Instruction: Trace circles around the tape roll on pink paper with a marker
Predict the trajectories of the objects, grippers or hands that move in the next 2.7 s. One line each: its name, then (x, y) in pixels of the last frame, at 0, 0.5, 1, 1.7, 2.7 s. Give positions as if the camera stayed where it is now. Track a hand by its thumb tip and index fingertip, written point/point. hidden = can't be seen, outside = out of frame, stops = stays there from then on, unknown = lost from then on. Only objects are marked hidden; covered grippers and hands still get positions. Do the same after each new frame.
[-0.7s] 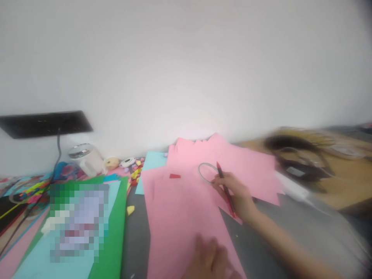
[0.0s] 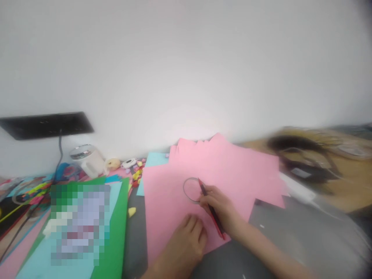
red and black marker: (212, 210) (205, 209) (206, 206) (212, 196) (191, 165)
thin tape roll ring: (194, 190) (184, 192) (186, 191) (188, 189) (189, 190)
left hand: (201, 236)/(205, 231) (183, 214)/(193, 206) (183, 215)/(194, 210) (186, 198)/(194, 190) (185, 200)/(196, 189)
right hand: (204, 202)/(202, 210) (199, 200)/(193, 207) (201, 198)/(193, 203) (204, 189)/(198, 187) (186, 167)/(188, 168)

